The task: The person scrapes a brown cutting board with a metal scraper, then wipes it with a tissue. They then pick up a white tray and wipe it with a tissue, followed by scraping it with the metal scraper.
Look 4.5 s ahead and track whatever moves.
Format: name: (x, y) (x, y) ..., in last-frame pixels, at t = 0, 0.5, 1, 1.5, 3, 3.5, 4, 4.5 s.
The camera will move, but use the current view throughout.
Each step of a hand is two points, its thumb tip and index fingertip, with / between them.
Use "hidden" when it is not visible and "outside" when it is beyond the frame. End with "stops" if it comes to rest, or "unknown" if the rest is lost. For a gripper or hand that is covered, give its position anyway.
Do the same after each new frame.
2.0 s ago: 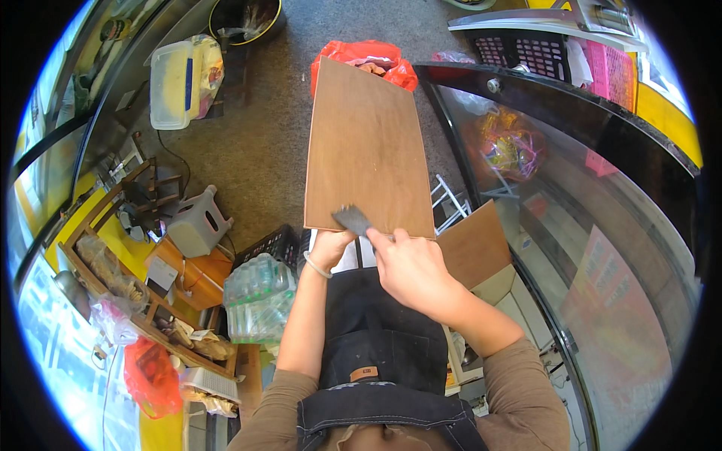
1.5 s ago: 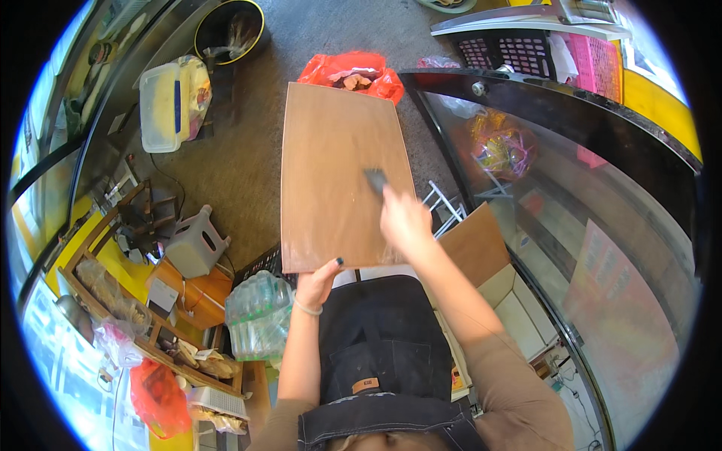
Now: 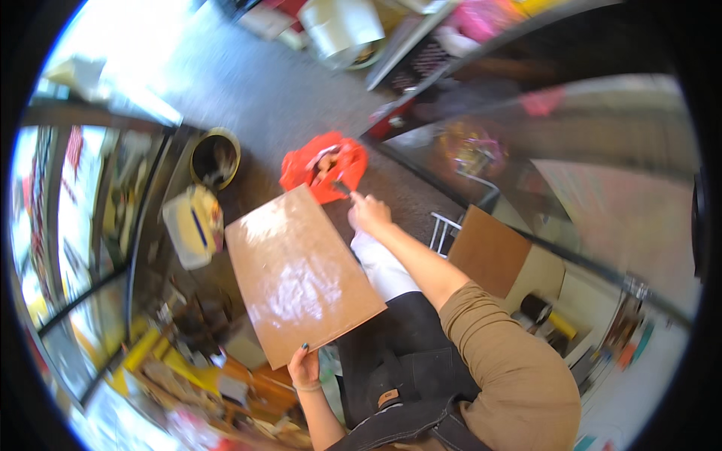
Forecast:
brown cutting board: (300, 274) (366, 257) (552, 326) (600, 316) (626, 292) (596, 345) (546, 392) (535, 392)
metal scraper: (343, 188) (463, 295) (465, 359) (538, 353) hidden hidden hidden hidden
left hand: (302, 348)/(298, 331) (289, 324)/(296, 295) (533, 328)/(543, 313) (595, 317)/(599, 310) (616, 323)/(617, 313) (584, 359)/(584, 352) (555, 382)/(548, 384) (552, 378)/(543, 380)
right hand: (358, 207)/(356, 194) (458, 307)/(458, 299) (461, 359)/(460, 358) (532, 357)/(532, 357) (640, 293)/(638, 293) (627, 282)/(625, 279) (585, 353)/(582, 355) (531, 409)/(530, 409)

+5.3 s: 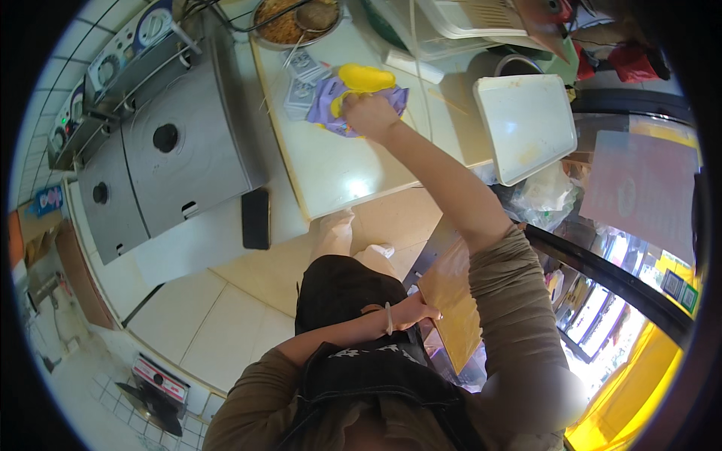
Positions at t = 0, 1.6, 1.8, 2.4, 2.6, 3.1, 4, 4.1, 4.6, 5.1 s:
brown cutting board: (453, 302) (475, 280) (463, 270) (360, 207) (360, 181) (363, 155) (375, 160) stops
purple and yellow wet wipes pack: (352, 101) (400, 96) (416, 135) (463, 115) (459, 123) (383, 155) (356, 146) (349, 139) (295, 88) (331, 100)
white wet wipe: hidden hidden hidden (470, 89) (460, 105) (379, 135) (393, 147) (392, 144) (472, 192) (470, 150)
left hand: (440, 316)/(448, 300) (447, 308)/(455, 293) (414, 308)/(425, 288) (312, 300)/(313, 270) (316, 263)/(319, 244) (311, 234)/(310, 232) (321, 132)/(317, 130) (314, 124)/(310, 122) (260, 83)/(251, 90) (391, 188)/(377, 147)
right hand: (357, 115)/(358, 111) (404, 128)/(403, 119) (440, 110)/(441, 105) (500, 101)/(494, 99) (480, 121)/(475, 122) (393, 148)/(397, 152) (443, 171)/(444, 166) (455, 176)/(453, 169) (541, 210)/(534, 182) (541, 184)/(535, 160)

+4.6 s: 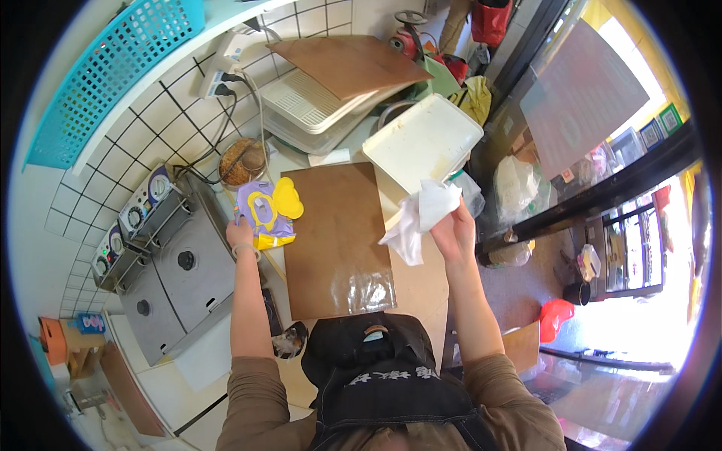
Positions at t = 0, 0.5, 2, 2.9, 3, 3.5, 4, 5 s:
brown cutting board: (336, 240) (336, 240) (336, 240) (336, 240) (336, 240) (336, 240) (338, 243) (335, 290)
purple and yellow wet wipes pack: (267, 212) (281, 205) (281, 205) (281, 205) (281, 205) (273, 205) (292, 191) (292, 191)
white wet wipe: (415, 222) (393, 193) (360, 266) (336, 277) (338, 276) (369, 216) (336, 253) (326, 283)
crumpled white wet wipe: hidden hidden hidden (374, 189) (374, 189) (374, 189) (374, 189) (371, 225)
left hand: (242, 215)/(239, 222) (350, 249)/(328, 226) (345, 252)/(346, 259) (311, 257)/(323, 253) (311, 260)/(319, 257) (282, 229)/(261, 223) (295, 291)/(286, 292) (311, 360)/(301, 340)
right hand: (457, 194)/(438, 179) (439, 175)/(422, 164) (421, 223)/(414, 217) (357, 251)/(347, 248) (368, 249)/(361, 245) (356, 246)/(347, 240) (397, 275)/(397, 274) (379, 225)/(375, 228)

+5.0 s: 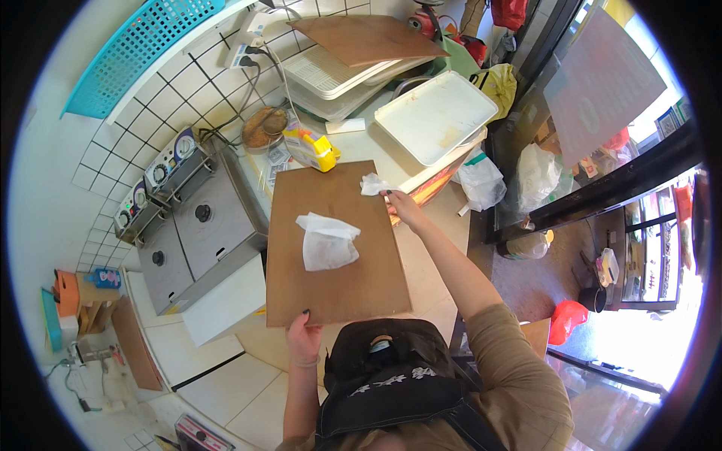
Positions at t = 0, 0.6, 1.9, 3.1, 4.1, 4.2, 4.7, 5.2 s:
brown cutting board: (334, 246) (355, 284) (563, 287) (578, 299) (590, 308) (593, 312) (591, 334) (591, 347)
white wet wipe: (328, 241) (349, 271) (549, 303) (594, 303) (568, 301) (569, 300) (569, 340) (569, 351)
left hand: (305, 316)/(298, 296) (324, 367)/(319, 342) (492, 311)/(507, 292) (533, 280)/(543, 273) (573, 277)/(576, 279) (578, 277)/(581, 281) (581, 285)/(581, 295) (578, 294)/(579, 304)
right hand: (387, 192)/(384, 197) (347, 312)/(335, 277) (538, 324)/(552, 305) (599, 312)/(606, 311) (567, 300)/(580, 295) (569, 304)/(584, 300) (573, 329)/(582, 333) (574, 346)/(576, 348)

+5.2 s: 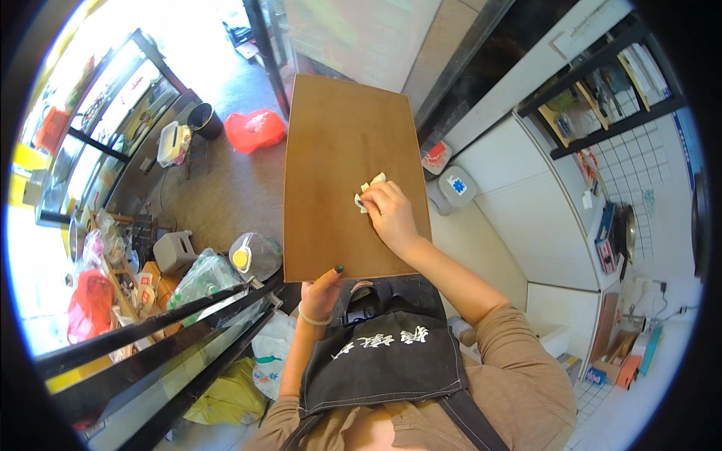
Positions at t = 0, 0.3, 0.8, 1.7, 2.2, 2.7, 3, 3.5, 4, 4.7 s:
brown cutting board: (352, 180) (392, 196) (468, 222) (555, 274) (582, 287) (591, 323) (599, 339) (594, 328) hidden hidden
white wet wipe: (369, 192) (412, 206) (481, 241) (553, 281) (565, 303) (571, 363) (585, 352) (570, 339) (548, 270) (430, 172)
left hand: (334, 273)/(334, 254) (359, 279)/(362, 263) (431, 287)/(437, 269) (528, 286)/(534, 276) (567, 267)/(571, 268) (598, 279)/(594, 286) (596, 272)/(589, 272) (584, 262)/(578, 263) (550, 249)/(543, 245) (389, 244)/(382, 247)
right hand: (368, 201)/(370, 199) (411, 213)/(413, 213) (476, 248)/(479, 248) (552, 284)/(555, 282) (555, 306)/(563, 298) (580, 359)/(575, 358) (594, 357)/(591, 356) (580, 339)/(575, 341) (556, 265)/(551, 261) (434, 168)/(427, 164)

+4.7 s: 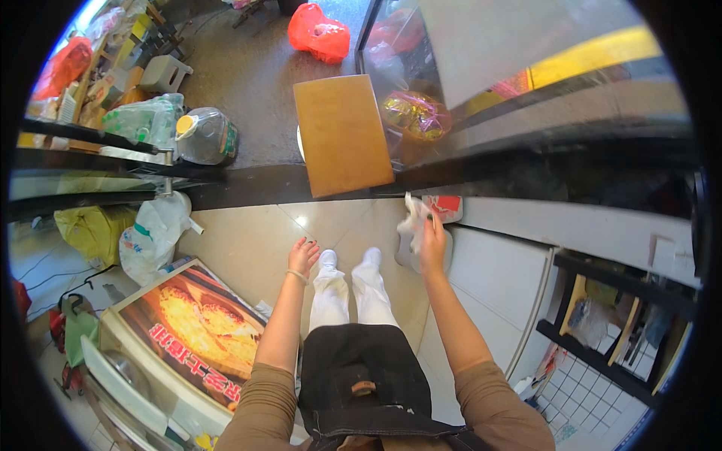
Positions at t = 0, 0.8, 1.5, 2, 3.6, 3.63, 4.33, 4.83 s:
brown cutting board: (342, 134) (334, 135) (285, 212) (267, 290) (263, 243) (277, 239) (371, 314) (451, 379)
white wet wipe: (415, 221) (327, 169) (250, 158) (263, 108) (369, 233) (391, 233) (403, 369) (464, 379)
left hand: (310, 241)/(304, 236) (330, 203)/(326, 194) (288, 332)/(269, 306) (272, 386)/(244, 356) (263, 367)/(244, 333) (269, 367)/(251, 333) (323, 378)/(326, 362) (375, 426)/(385, 413)
right hand: (424, 222)/(422, 211) (326, 183)/(314, 168) (247, 176)/(229, 160) (251, 146)/(239, 121) (336, 317)/(306, 288) (346, 302)/(323, 269) (396, 390)/(396, 374) (448, 391)/(463, 375)

